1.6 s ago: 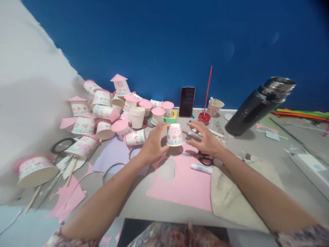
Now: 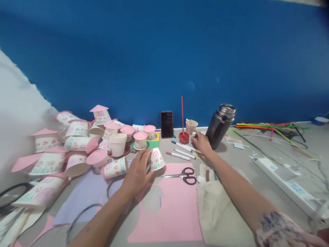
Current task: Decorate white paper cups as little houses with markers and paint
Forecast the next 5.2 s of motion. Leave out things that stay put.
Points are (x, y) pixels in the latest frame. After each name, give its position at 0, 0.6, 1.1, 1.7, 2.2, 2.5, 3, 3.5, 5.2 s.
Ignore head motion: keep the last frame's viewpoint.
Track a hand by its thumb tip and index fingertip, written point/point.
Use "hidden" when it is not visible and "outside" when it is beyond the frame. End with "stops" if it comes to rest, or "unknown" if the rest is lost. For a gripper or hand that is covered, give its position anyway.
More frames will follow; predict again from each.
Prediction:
white paper cup with house drawings: (157, 160) (158, 158) (163, 162) (161, 162) (157, 159) (156, 166) stops
left hand: (153, 167)/(152, 150) (156, 167)/(152, 149) (159, 176)/(156, 149) (159, 170)/(158, 151) (156, 169)/(154, 148) (160, 172)/(150, 146) (130, 149)/(128, 139) (86, 200)/(89, 187) (52, 191)/(71, 162)
right hand: (193, 138)/(193, 139) (168, 167)/(165, 142) (165, 172)/(163, 152) (167, 168)/(163, 149) (172, 159)/(167, 155) (173, 157)/(168, 156) (174, 156)/(169, 156) (173, 157)/(170, 158) (175, 163)/(173, 162)

